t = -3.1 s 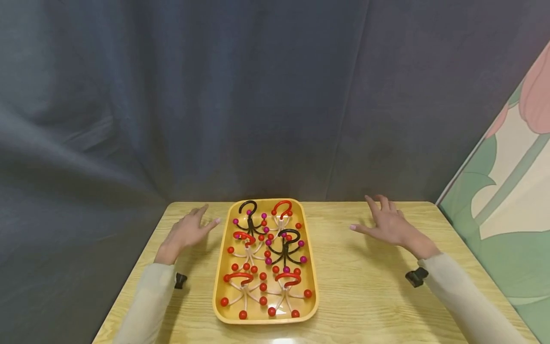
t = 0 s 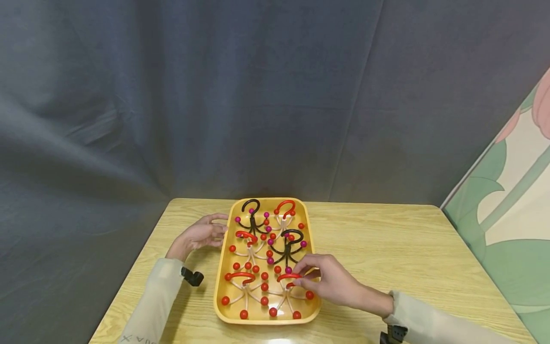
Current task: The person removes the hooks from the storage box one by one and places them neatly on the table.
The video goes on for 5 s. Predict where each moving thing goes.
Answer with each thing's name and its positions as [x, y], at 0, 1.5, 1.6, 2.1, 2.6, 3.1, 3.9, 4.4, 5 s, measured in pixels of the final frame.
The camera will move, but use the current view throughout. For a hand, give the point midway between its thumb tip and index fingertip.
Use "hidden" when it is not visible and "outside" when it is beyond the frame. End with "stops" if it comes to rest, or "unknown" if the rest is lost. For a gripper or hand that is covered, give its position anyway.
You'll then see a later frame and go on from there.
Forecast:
white multi-prong hook with red top and red balls: [286, 291] [286, 292] [287, 291] [289, 287] [296, 281] [315, 267] [351, 237] [348, 227] [340, 222]
right hand: [300, 282] [299, 281] [299, 280] [305, 272] [314, 265] [337, 249] [367, 220] [364, 209] [355, 203]

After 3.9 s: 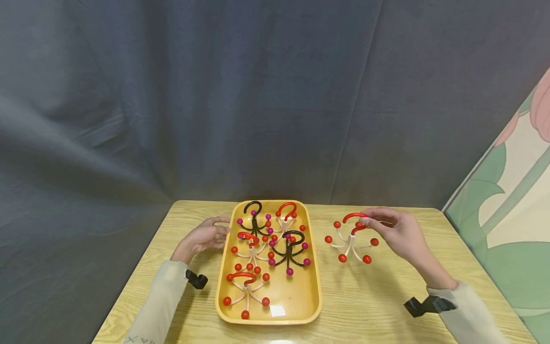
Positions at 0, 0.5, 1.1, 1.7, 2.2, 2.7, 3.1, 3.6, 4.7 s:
white multi-prong hook with red top and red balls: [352, 238] [348, 228] [341, 223] [334, 220] stops
right hand: [368, 221] [364, 211] [356, 205] [349, 202] [346, 201] [347, 202] [347, 201] [339, 201] [300, 225]

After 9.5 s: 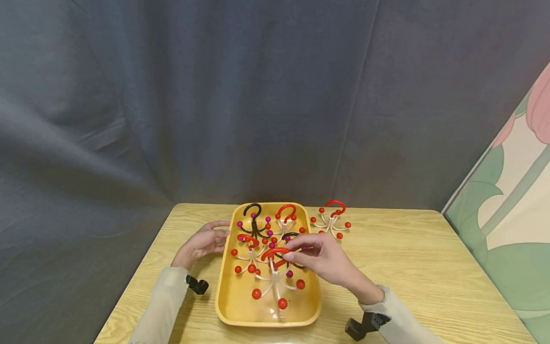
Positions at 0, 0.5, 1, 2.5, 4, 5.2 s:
white multi-prong hook with red top and red balls: [276, 276] [309, 255] [353, 236] [373, 221] [366, 221] [367, 222]
right hand: [291, 255] [331, 234] [374, 219] [390, 207] [384, 207] [385, 202]

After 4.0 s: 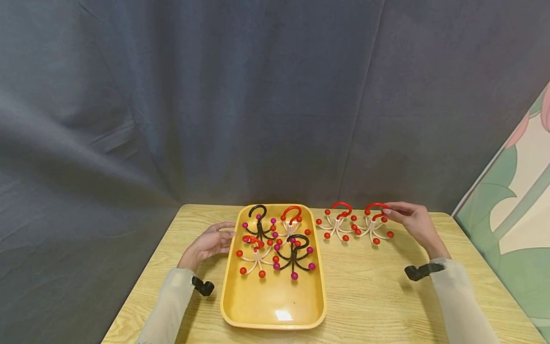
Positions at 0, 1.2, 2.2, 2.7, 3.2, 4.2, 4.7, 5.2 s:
right hand: [391, 209] [392, 204] [357, 210] [334, 223] [320, 233] [312, 240] stops

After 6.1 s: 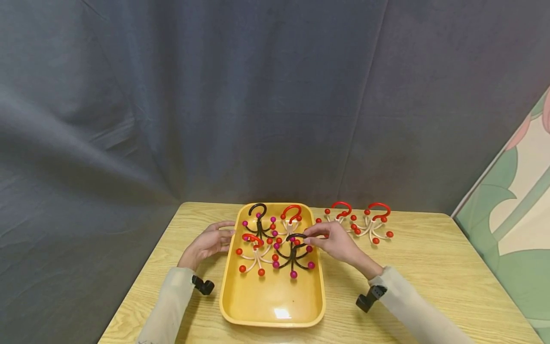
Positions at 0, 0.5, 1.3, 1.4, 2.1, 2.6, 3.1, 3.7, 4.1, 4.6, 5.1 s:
black multi-prong hook with purple balls: [294, 254] [292, 253] [295, 248] [297, 246] [319, 239] [338, 237] [344, 242] [341, 245] stops
right hand: [310, 239] [308, 238] [311, 232] [313, 230] [339, 222] [358, 220] [362, 226] [358, 229] stops

